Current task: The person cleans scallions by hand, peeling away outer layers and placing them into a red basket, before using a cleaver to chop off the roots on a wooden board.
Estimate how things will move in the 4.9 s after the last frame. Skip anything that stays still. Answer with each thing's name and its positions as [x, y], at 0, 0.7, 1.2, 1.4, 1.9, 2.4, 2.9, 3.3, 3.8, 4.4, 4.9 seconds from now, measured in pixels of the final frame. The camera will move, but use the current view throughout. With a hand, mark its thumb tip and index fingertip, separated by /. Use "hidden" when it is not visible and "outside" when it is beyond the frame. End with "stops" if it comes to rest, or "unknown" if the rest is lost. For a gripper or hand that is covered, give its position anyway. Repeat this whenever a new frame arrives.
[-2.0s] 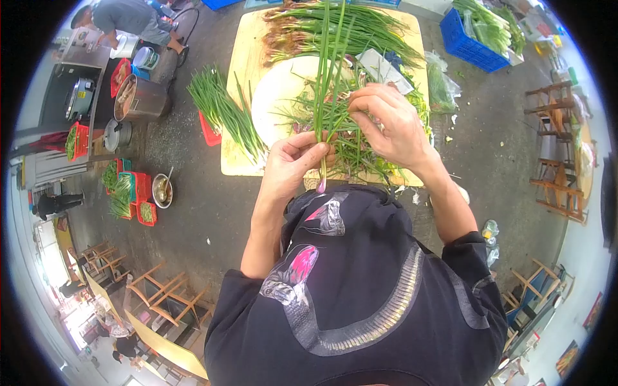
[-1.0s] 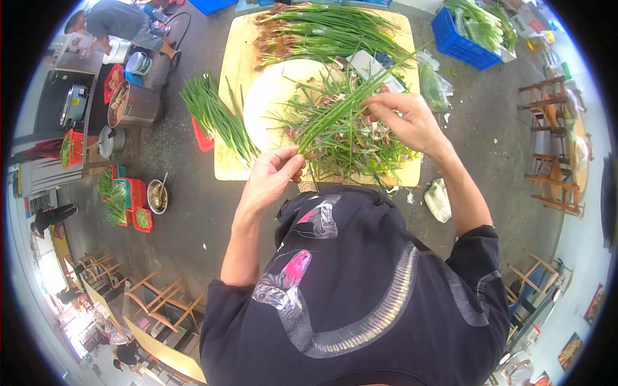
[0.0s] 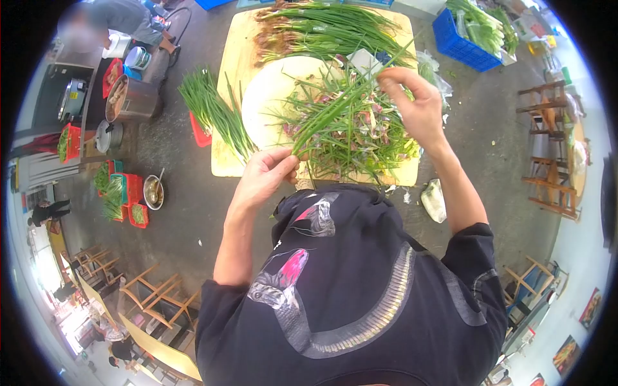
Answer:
long leafy scallion: [331, 110] [326, 119] [321, 124] [319, 126] [288, 129] [252, 108] [261, 110] [265, 106] [275, 106] stops
left hand: [297, 159]/[305, 157] [286, 169]/[296, 168] [284, 170]/[294, 170] [285, 171]/[294, 169] [275, 162]/[283, 158] [267, 127]/[276, 120] [272, 125]/[281, 115] [276, 121]/[286, 113] [280, 120]/[292, 114] [281, 118]/[295, 116] [276, 118]/[286, 119]
right hand: [383, 84]/[380, 78] [393, 82]/[386, 73] [382, 74]/[376, 50] [358, 107]/[350, 96] [382, 71]/[374, 63] [308, 160]/[305, 150] [304, 159]/[304, 149] [306, 159]/[306, 149] [307, 160]/[310, 154] [310, 165]/[308, 164] [305, 163]/[304, 164]

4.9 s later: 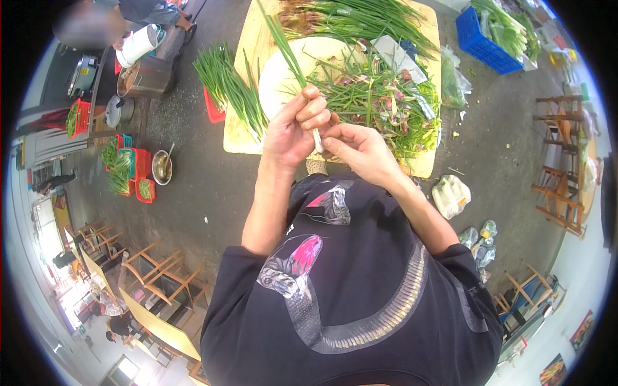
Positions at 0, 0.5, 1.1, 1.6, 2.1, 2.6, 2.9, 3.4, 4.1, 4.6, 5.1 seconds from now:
long leafy scallion: [299, 77] [291, 83] [274, 81] [263, 79] [260, 86] [258, 85] [260, 84] [255, 85] [253, 81] [244, 106] hidden
left hand: [299, 92]/[310, 94] [284, 102]/[288, 106] [284, 106]/[292, 115] [271, 94]/[267, 93] [274, 91]/[274, 88] [277, 93]/[288, 89] [278, 92]/[286, 87] [273, 93]/[280, 88] [281, 96]/[288, 92] [257, 134]/[263, 129] [255, 114]/[249, 113]
right hand: [325, 143]/[324, 144] [321, 147]/[316, 153] [326, 140]/[325, 137] [365, 116]/[356, 103] [332, 133]/[335, 123] [330, 138]/[330, 132] [330, 136]/[328, 131] [327, 139]/[328, 132] [335, 136]/[336, 129] [401, 159]/[403, 157] [391, 219]/[391, 219]

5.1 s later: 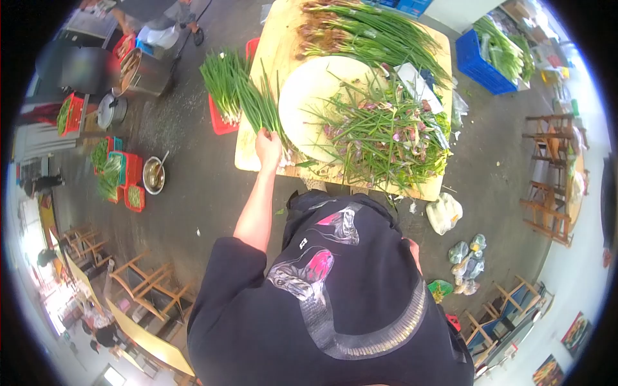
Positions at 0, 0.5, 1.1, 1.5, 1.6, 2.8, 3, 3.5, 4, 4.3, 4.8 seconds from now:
bunch of peeled scallions: [264, 114] [263, 115] [261, 113] [260, 113] [261, 112] [258, 97] [260, 98] [265, 82] [265, 91] [265, 91] [262, 97]
left hand: [274, 132]/[265, 129] [282, 132]/[249, 129] [278, 130]/[251, 130] [277, 128]/[249, 130] [277, 127]/[251, 129] [270, 112]/[247, 102] [271, 114]/[244, 107] [287, 103]/[263, 87] [310, 115]/[296, 95] [309, 114]/[292, 95] [270, 115]/[248, 107]
right hand: [400, 239]/[399, 239] [389, 254]/[389, 254] [404, 241]/[401, 241] [406, 240]/[403, 242] [407, 239]/[404, 240] [385, 237]/[382, 240] [393, 221]/[390, 223] [430, 143]/[429, 141] [345, 148]/[342, 122] [363, 144]/[357, 123] [337, 151]/[339, 132]

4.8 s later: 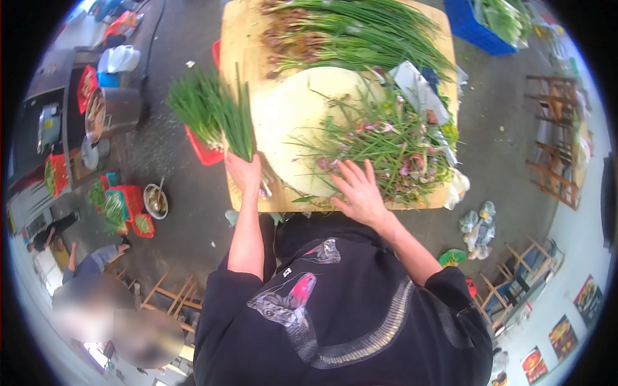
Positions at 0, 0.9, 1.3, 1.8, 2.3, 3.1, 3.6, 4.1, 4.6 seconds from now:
small thin scallion: hidden [416, 106] [419, 118] [387, 134] [359, 153] [325, 206] [373, 245] [400, 271] [389, 262]
left hand: [254, 154]/[228, 150] [254, 165]/[245, 156] [254, 164]/[243, 156] [262, 160]/[235, 151] [251, 161]/[229, 150] [318, 213]/[317, 199] [364, 245]/[364, 234] [391, 269]/[393, 258] [377, 266]/[381, 255]
right hand: [336, 198]/[335, 176] [413, 109]/[414, 98] [426, 123]/[424, 116] [393, 143]/[386, 137] [368, 164]/[358, 160] [327, 221]/[331, 210] [378, 260]/[383, 255] [409, 277]/[414, 277] [419, 263]/[419, 259]

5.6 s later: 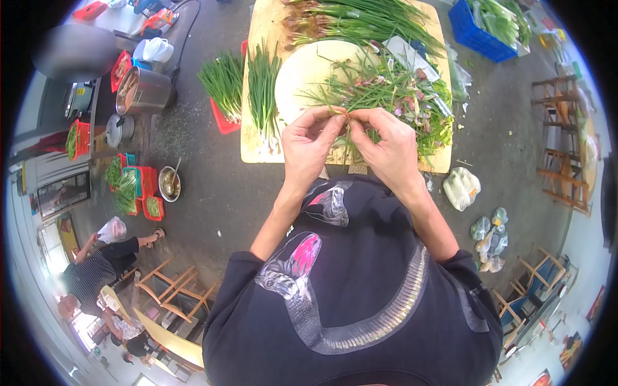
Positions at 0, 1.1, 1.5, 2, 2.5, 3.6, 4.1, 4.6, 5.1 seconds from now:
small thin scallion: [342, 112] [349, 135] [346, 128] [347, 127] [344, 122] [343, 122] [349, 120] [363, 120] [362, 124]
left hand: [340, 119]/[341, 110] [342, 140]/[341, 131] [339, 132]/[339, 126] [342, 133]/[343, 128] [342, 133]/[341, 119] [341, 132]/[343, 122] [351, 132]/[349, 123] [353, 132]/[353, 120] [356, 133]/[356, 122]
right hand: [356, 124]/[355, 114] [352, 143]/[357, 139] [354, 140]/[355, 132] [355, 139]/[358, 134] [359, 136]/[361, 133] [355, 136]/[359, 128] [359, 133]/[364, 127] [365, 132]/[370, 129] [366, 134]/[370, 130]

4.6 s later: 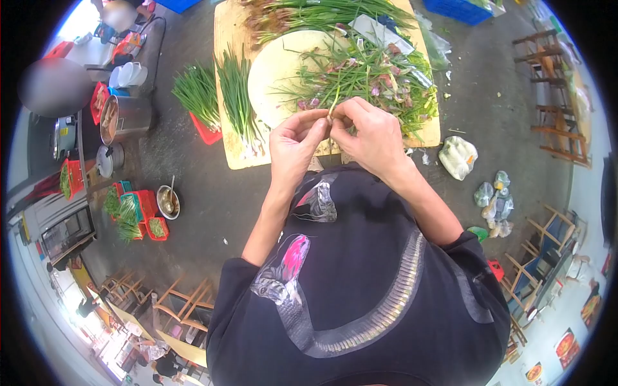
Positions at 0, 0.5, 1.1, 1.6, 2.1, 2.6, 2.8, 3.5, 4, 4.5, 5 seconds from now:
small thin scallion: [332, 109] [332, 113] [325, 116] [317, 117] [315, 114] [320, 112] [319, 112] [310, 110] [309, 111] [313, 115] [319, 115]
left hand: [325, 123]/[323, 110] [328, 124]/[327, 112] [320, 120]/[324, 109] [318, 121]/[327, 112] [314, 118]/[320, 112] [317, 117]/[322, 114] [318, 117]/[321, 114] [305, 113]/[308, 104] [302, 116]/[306, 106] [295, 114]/[300, 106] [314, 120]/[314, 109]
right hand: [337, 121]/[341, 117] [338, 123]/[342, 118] [332, 120]/[335, 112] [334, 117]/[337, 111] [367, 89]/[367, 77] [333, 122]/[330, 107] [332, 121]/[330, 110] [320, 118]/[318, 102] [321, 112]/[320, 106] [331, 109]/[330, 103] [321, 124]/[320, 115]

